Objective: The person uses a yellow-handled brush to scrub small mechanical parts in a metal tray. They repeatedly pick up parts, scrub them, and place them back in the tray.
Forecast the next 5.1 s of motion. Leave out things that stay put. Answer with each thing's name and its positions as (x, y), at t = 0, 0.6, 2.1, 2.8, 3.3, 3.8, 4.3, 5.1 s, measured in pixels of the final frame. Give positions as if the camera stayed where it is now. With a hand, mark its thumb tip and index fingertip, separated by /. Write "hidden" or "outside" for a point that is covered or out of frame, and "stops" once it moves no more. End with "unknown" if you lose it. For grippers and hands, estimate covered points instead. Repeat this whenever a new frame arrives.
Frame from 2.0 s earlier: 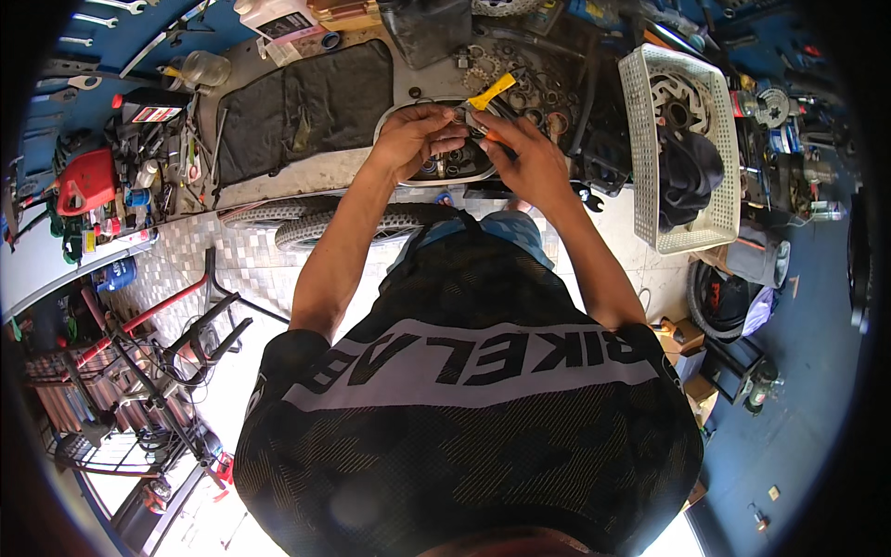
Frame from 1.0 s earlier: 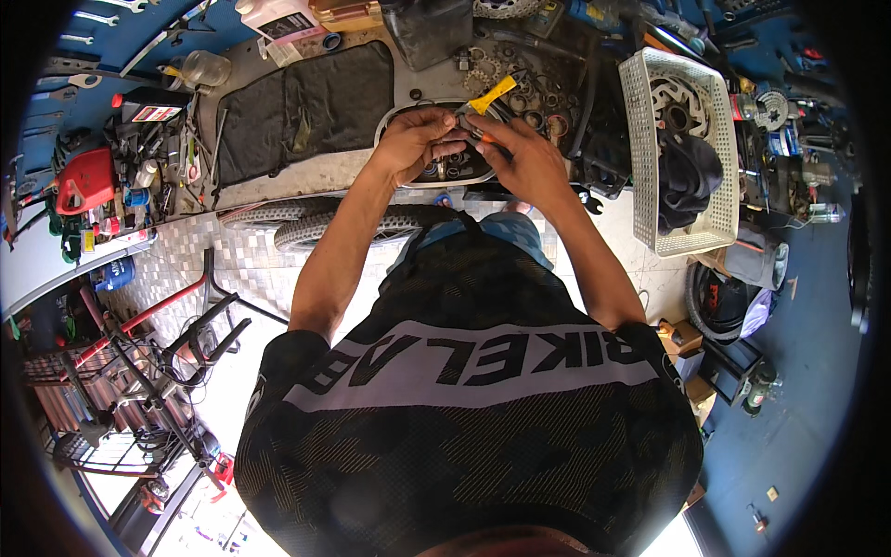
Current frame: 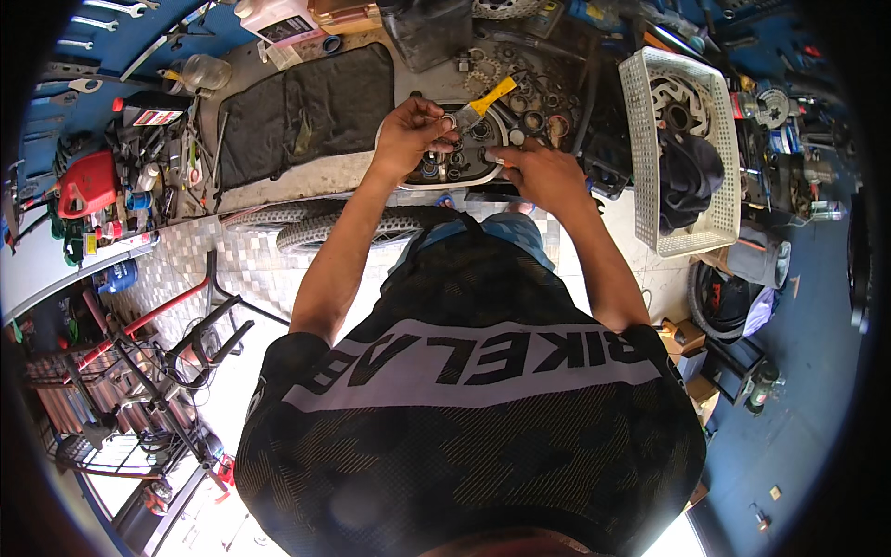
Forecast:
orange and blue utility knife: (507, 166) (514, 166) (494, 137) (492, 144) (516, 147) (513, 143) (519, 137) (500, 132)
small ring bearing: (448, 123) (455, 129) (456, 127) (462, 130) (468, 140) hidden hidden hidden
small ring bearing with blue seal: hidden hidden hidden hidden hidden hidden (408, 143) (452, 119)
left hand: (446, 120)/(444, 114) (449, 129)/(453, 114) (456, 125)/(459, 117) (450, 124)/(458, 127) (466, 150)/(469, 139) (424, 180)/(425, 174) (433, 145)/(423, 142) (446, 124)/(446, 107)
right hand: (510, 174)/(494, 152) (508, 168)/(510, 117) (478, 141)/(485, 135) (482, 152)/(486, 128) (506, 157)/(513, 137) (505, 153)/(513, 134) (510, 147)/(519, 127) (482, 133)/(484, 121)

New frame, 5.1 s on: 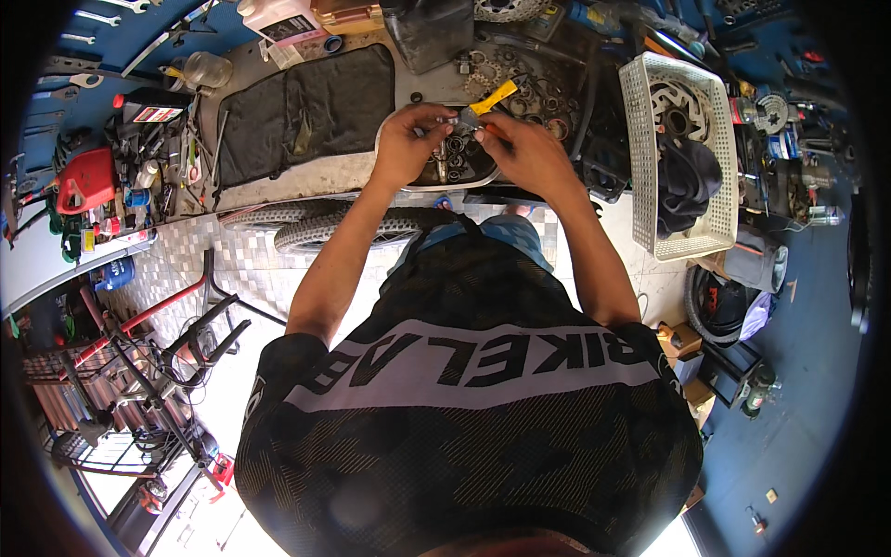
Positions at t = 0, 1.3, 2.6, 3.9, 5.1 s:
yellow-handled brush: (484, 104) (484, 104) (484, 104) (484, 104) (502, 146)
orange and blue utility knife: (498, 135) (492, 133) (486, 132) (552, 110) (548, 110)
left hand: (445, 126)/(445, 109) (445, 125)/(445, 108) (445, 120)/(446, 108) (456, 150)/(449, 134) (450, 175)/(433, 167)
right hand: (481, 136)/(483, 124) (473, 137)/(477, 126) (470, 138)/(476, 117) (550, 109)/(553, 90) (498, 145)/(516, 134)

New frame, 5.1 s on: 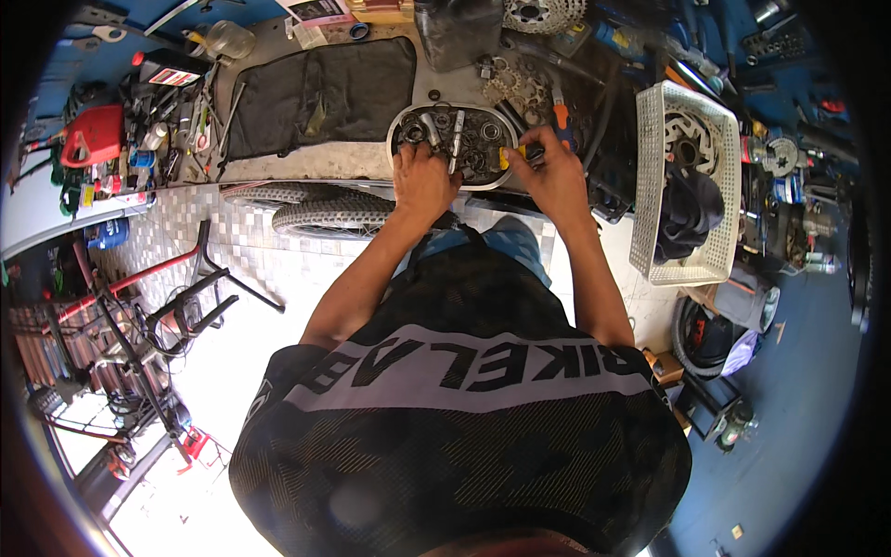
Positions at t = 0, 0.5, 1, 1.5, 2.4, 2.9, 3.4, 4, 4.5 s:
yellow-handled brush: (512, 155) (521, 152) (504, 124) (490, 150) (498, 142) (496, 142) (523, 142) (519, 156) (487, 146)
silver metal axle: (457, 141) (485, 156) (450, 160) (404, 147) (442, 163) (429, 158) (447, 137) (437, 111) (436, 114)
left hand: (455, 176)/(440, 166) (435, 126)/(416, 115) (427, 111)/(426, 103) (421, 100)/(421, 91) (456, 129)/(453, 107) (446, 118)/(450, 103) (451, 103)/(458, 93) (424, 84)/(424, 76) (421, 91)/(422, 83)
right hand: (508, 153)/(527, 144) (502, 151)/(525, 135) (507, 104)/(499, 112) (497, 123)/(490, 136) (474, 122)/(473, 121) (473, 122)/(474, 118) (506, 126)/(515, 135) (500, 141)/(514, 146) (456, 123)/(461, 135)

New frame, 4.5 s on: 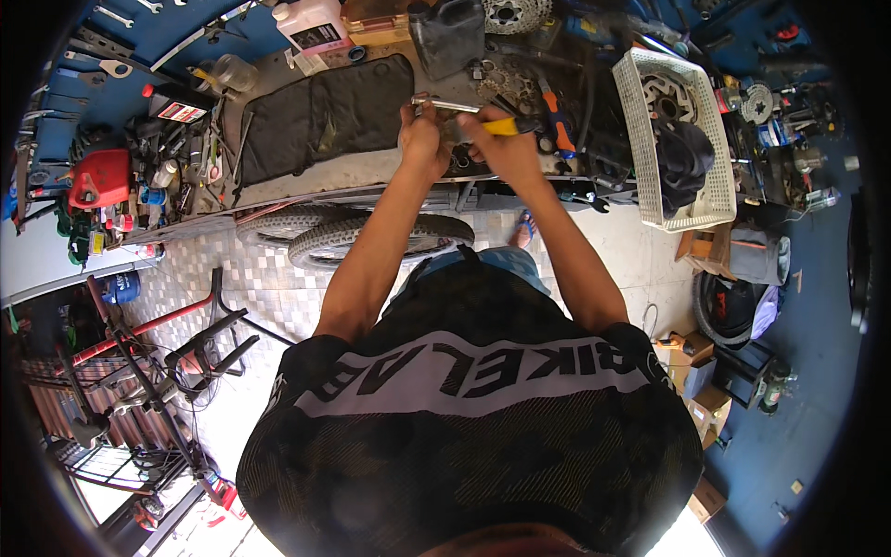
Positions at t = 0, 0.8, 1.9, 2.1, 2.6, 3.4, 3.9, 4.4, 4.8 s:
yellow-handled brush: (496, 127) (515, 156) (515, 129) (500, 148) (505, 157) stops
silver metal axle: (447, 104) (439, 130) (433, 123) (435, 118) (447, 129) (464, 147) stops
dark plastic jug: (447, 38) (447, 38) (447, 38) (447, 38) (447, 38) (475, 39) (511, 97) (519, 112) (527, 110)
small black jug cap: (418, 10) (418, 10) (418, 10) (418, 10) (418, 10) (427, 30) (448, 73) (414, 91) (419, 100)
left hand: (425, 99)/(424, 93) (439, 102)/(450, 100) (445, 100)/(452, 103) (449, 92)/(449, 94) (476, 139)/(469, 120) (444, 44)/(441, 15) (468, 84)/(447, 67) (433, 97)/(413, 86) (434, 109)/(423, 91)
right hand: (463, 118)/(468, 131) (494, 160)/(508, 144) (506, 133)/(513, 121) (512, 150)/(497, 136) (497, 66)/(507, 32) (480, 7)/outside (507, 56)/(506, 36) (502, 79)/(499, 58) (500, 85)/(492, 63)

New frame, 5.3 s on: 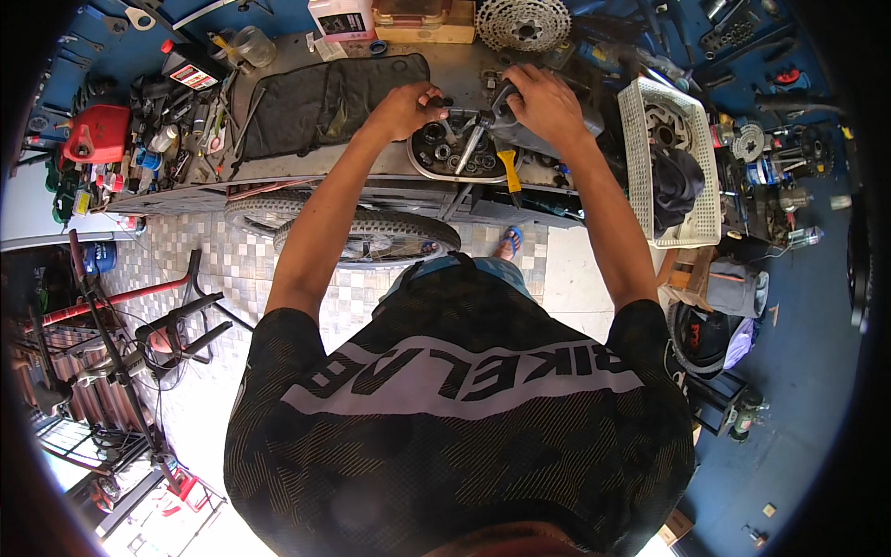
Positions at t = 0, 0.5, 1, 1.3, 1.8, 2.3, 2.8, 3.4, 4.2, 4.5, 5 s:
yellow-handled brush: (508, 164) (508, 164) (508, 164) (508, 164) (508, 164) (508, 164) (508, 164) (508, 164) (518, 145) (523, 127) (523, 130)
silver metal axle: (469, 148) (469, 148) (469, 148) (469, 148) (469, 148) (469, 148) (469, 148) (469, 148) (475, 137) (468, 126) (467, 135)
dark plastic jug: (539, 120) (542, 119) (545, 117) (545, 116) (493, 63) (466, 40) (471, 39) stops
small black jug cap: (440, 103) (441, 104) (441, 102) (447, 100) (447, 31) (446, 11) stops
left hand: (445, 115)/(436, 95) (447, 115)/(433, 97) (449, 113)/(435, 96) (459, 110)/(444, 93) (461, 42)/(443, 25) (450, 23)/(454, 1) (462, 22)/outside (463, 19)/outside (477, 149)/(461, 135) (471, 135)/(466, 127) (467, 141)/(466, 128)
right hand: (512, 96)/(507, 73) (514, 98)/(508, 73) (517, 97)/(510, 70) (518, 96)/(512, 69) (503, 29)/(504, 15) (482, 24)/(487, 14) (485, 30)/(504, 15) (513, 141)/(533, 121) (512, 152)/(521, 139) (500, 132)/(504, 121) (497, 123)/(506, 119)

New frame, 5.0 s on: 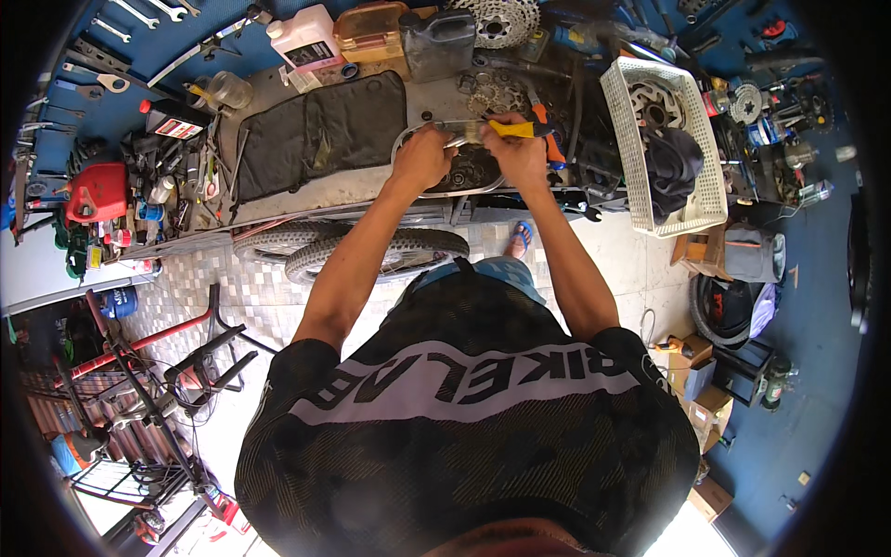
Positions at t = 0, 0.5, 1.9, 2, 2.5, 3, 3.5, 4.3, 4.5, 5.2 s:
yellow-handled brush: (507, 130) (497, 150) (508, 124) (503, 129) (504, 132) (494, 158) (506, 133) (494, 167) (515, 139) (495, 135)
silver metal axle: (451, 143) (441, 132) (442, 132) (445, 131) (443, 132) (443, 131) (445, 125) (436, 125) (445, 125) (444, 115)
left hand: (453, 149)/(450, 136) (449, 143)/(441, 130) (449, 136)/(444, 121) (450, 134)/(446, 118) (452, 137)/(448, 119) (437, 108)/(445, 107) (435, 103)/(433, 98) (436, 105)/(429, 96) (441, 111)/(437, 99) (436, 103)/(435, 91)
right hand: (479, 127)/(488, 120) (478, 147)/(492, 139) (487, 118)/(489, 126) (484, 116)/(482, 126) (485, 122)/(487, 132) (479, 155)/(490, 146) (483, 114)/(480, 127) (480, 163)/(490, 148) (486, 138)/(497, 131) (474, 130)/(481, 124)

